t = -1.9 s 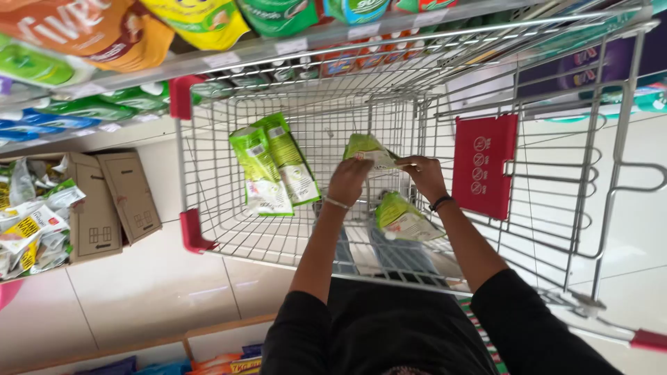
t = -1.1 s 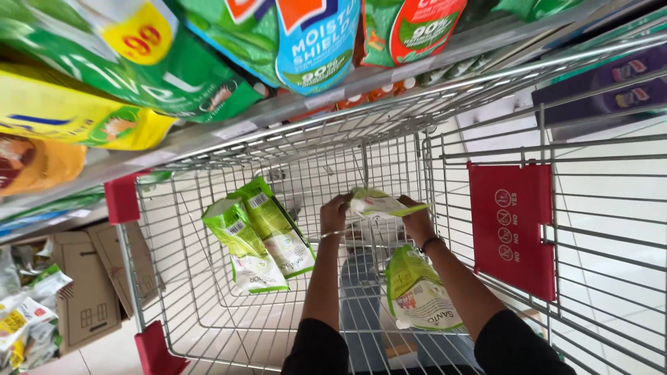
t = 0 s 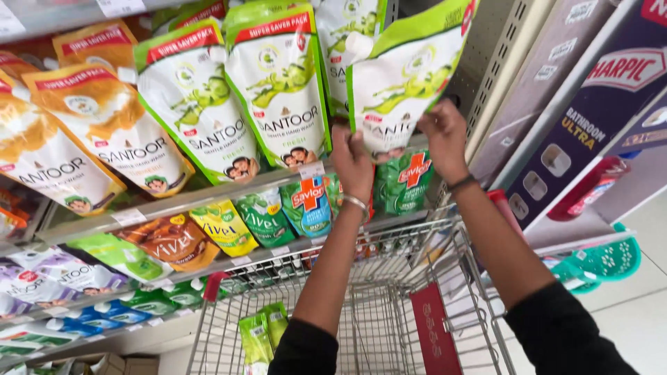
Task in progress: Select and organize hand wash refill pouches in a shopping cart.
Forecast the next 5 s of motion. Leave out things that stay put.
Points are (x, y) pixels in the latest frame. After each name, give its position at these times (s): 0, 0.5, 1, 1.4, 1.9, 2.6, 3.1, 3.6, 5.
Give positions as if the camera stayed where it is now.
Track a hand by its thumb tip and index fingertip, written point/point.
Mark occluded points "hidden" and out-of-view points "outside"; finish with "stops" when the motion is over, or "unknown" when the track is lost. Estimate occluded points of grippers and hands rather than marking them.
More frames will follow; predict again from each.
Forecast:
green and white Santoor refill pouch: (401, 81) (361, 64) (369, 66) (370, 82) (378, 78) (383, 62) (396, 67) (413, 55) (364, 68)
dark grey cloth: hidden (412, 95) (426, 78) (415, 29) (380, 17) (387, 96) (445, 70) (443, 102) (401, 45)
left hand: (357, 132)/(354, 138) (341, 110)/(339, 115) (342, 104)/(339, 100) (347, 103)/(353, 106) (349, 104)/(356, 109) (355, 106)/(361, 113) (360, 95)/(366, 102) (434, 110)/(381, 75) (352, 93)/(366, 94)
right hand: (418, 119)/(426, 115) (419, 78)/(409, 77) (430, 99)/(445, 60) (429, 84)/(461, 7) (421, 43)/(393, 7) (408, 110)/(382, 94) (450, 78)/(452, 55) (438, 112)/(437, 92) (423, 49)/(397, 38)

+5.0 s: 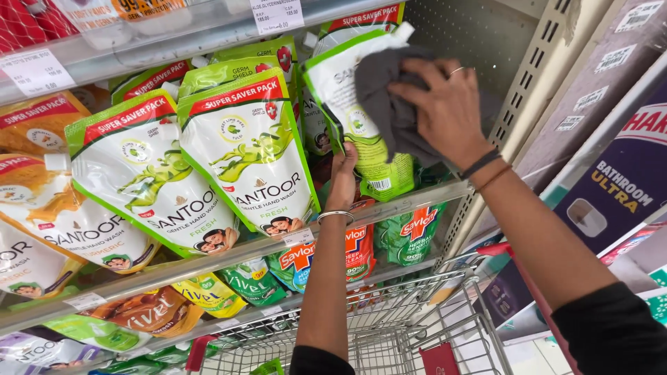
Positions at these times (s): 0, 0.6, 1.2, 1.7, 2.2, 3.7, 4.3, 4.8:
green and white Santoor refill pouch: (360, 115) (357, 105) (360, 180) (360, 180) (360, 180) (360, 180) (361, 93) (396, 105)
dark grey cloth: (401, 102) (424, 161) (424, 245) (429, 231) (432, 196) outside stops
left hand: (347, 144)/(363, 142) (353, 154)/(348, 141) (447, 342)/(419, 283) (433, 257)/(402, 224) (418, 219)/(398, 187) (362, 342)/(360, 332) (350, 163)/(345, 140) (359, 156)/(353, 138)
right hand: (425, 101)/(394, 90) (446, 170)/(423, 162) (451, 315)/(439, 314) (484, 215)/(480, 201) (478, 155)/(481, 153) (379, 331)/(377, 316) (365, 152)/(376, 135) (418, 129)/(412, 125)

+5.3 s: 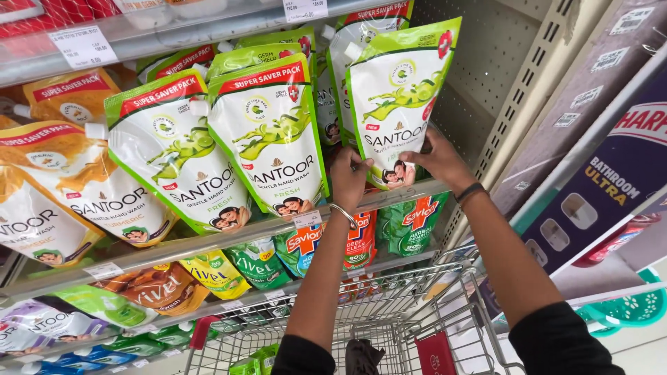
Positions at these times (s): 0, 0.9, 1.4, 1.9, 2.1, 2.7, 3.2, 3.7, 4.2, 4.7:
green and white Santoor refill pouch: (397, 104) (379, 90) (378, 71) (367, 75) stops
green and white Santoor refill pouch: outside outside outside outside outside outside outside outside outside (380, 330)
left hand: (373, 162)/(359, 162) (366, 164)/(341, 111) (359, 144)/(339, 100) (377, 171)/(370, 153) (372, 245)/(367, 232) outside outside outside outside (354, 336)/(354, 338)
right hand: (400, 157)/(404, 131) (394, 163)/(421, 96) (392, 141)/(415, 82) (392, 163)/(396, 148) (380, 231)/(379, 221) outside outside outside outside (406, 323)/(402, 317)

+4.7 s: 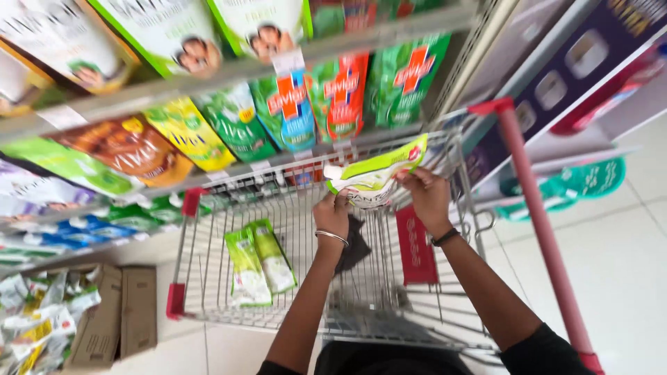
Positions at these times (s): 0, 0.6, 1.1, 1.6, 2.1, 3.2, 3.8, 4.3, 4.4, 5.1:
green and white Santoor refill pouch: (375, 177) outside outside outside hidden hidden outside outside outside outside
dark grey cloth: (352, 246) (352, 246) (352, 246) (352, 246) (352, 246) (367, 224) (445, 37) outside outside outside
left hand: (346, 189)/(347, 193) outside outside (370, 63)/(365, 31) (340, 252)/(335, 244) (360, 235)/(361, 215) (370, 22)/outside outside outside outside
right hand: (401, 176)/(398, 172) outside outside (409, 39)/(415, 24) (359, 232)/(363, 228) (367, 215)/(370, 203) (447, 44)/outside outside outside outside

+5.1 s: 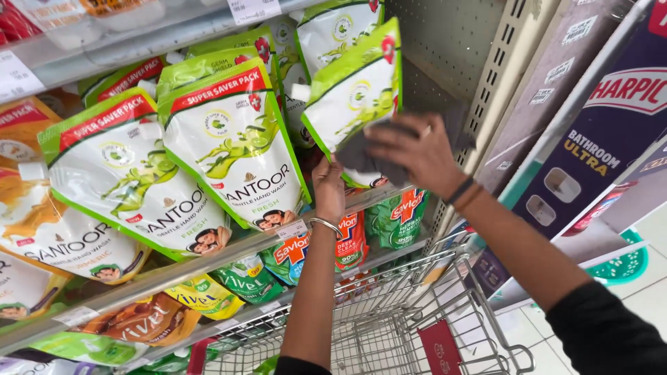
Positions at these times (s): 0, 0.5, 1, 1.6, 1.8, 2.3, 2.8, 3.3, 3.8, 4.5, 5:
green and white Santoor refill pouch: (356, 109) (371, 124) (329, 112) (350, 122) (363, 132) (367, 132) (370, 127) (356, 126) (339, 123) (403, 157) (403, 161)
dark grey cloth: (391, 149) (444, 126) (402, 152) (384, 103) (377, 159) (415, 108) (413, 203) (448, 171) (426, 147) (460, 153) (460, 153)
left hand: (333, 154)/(345, 156) (332, 142)/(340, 140) (387, 148)/(342, 138) (337, 156)/(343, 153) (338, 155)/(347, 160) (339, 150)/(355, 150) (337, 152)/(353, 153) (331, 149)/(344, 149) (314, 150)/(325, 159) (377, 149)/(379, 141) (370, 204)/(370, 175)
right hand: (390, 160)/(372, 149) (425, 136)/(419, 107) (412, 154)/(400, 135) (408, 117)/(391, 76) (382, 176)/(359, 153) (413, 126)/(390, 102) (398, 225)/(390, 211) (421, 186)/(414, 177) (390, 159)/(385, 142) (383, 212)/(411, 165) (410, 198)/(431, 170)

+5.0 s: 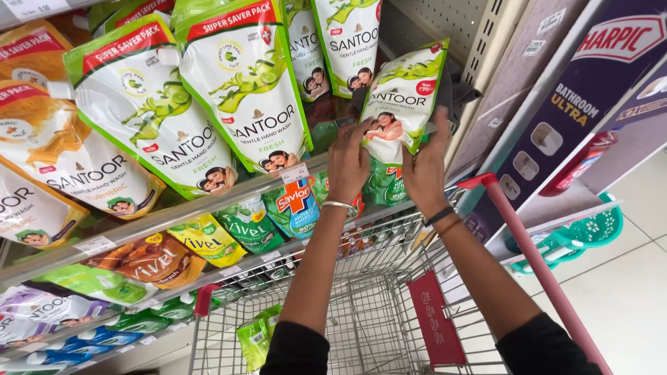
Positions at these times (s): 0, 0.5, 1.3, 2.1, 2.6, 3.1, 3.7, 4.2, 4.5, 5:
green and white Santoor refill pouch: (402, 102) (404, 113) (402, 118) (407, 121) (411, 110) (358, 48) (354, 54) (347, 47) (339, 52) hidden
dark grey cloth: (454, 99) (454, 99) (454, 99) (454, 99) (454, 99) (454, 99) (446, 87) (440, 88) (437, 107) (386, 266)
left hand: (367, 148)/(369, 118) (363, 144)/(360, 128) (385, 163)/(372, 134) (379, 178)/(366, 127) (385, 130)/(379, 132) (326, 64)/(325, 58) (359, 109)/(314, 98) (353, 101)/(320, 93) (383, 150)/(345, 114) (383, 278)/(374, 257)
right hand: (406, 142)/(428, 114) (421, 149)/(432, 130) (406, 167)/(419, 138) (436, 154)/(446, 122) (440, 105)/(442, 101) (393, 42)/(393, 37) (395, 103)/(396, 77) (413, 89)/(419, 64) (410, 124)/(416, 101) (396, 247)/(407, 240)

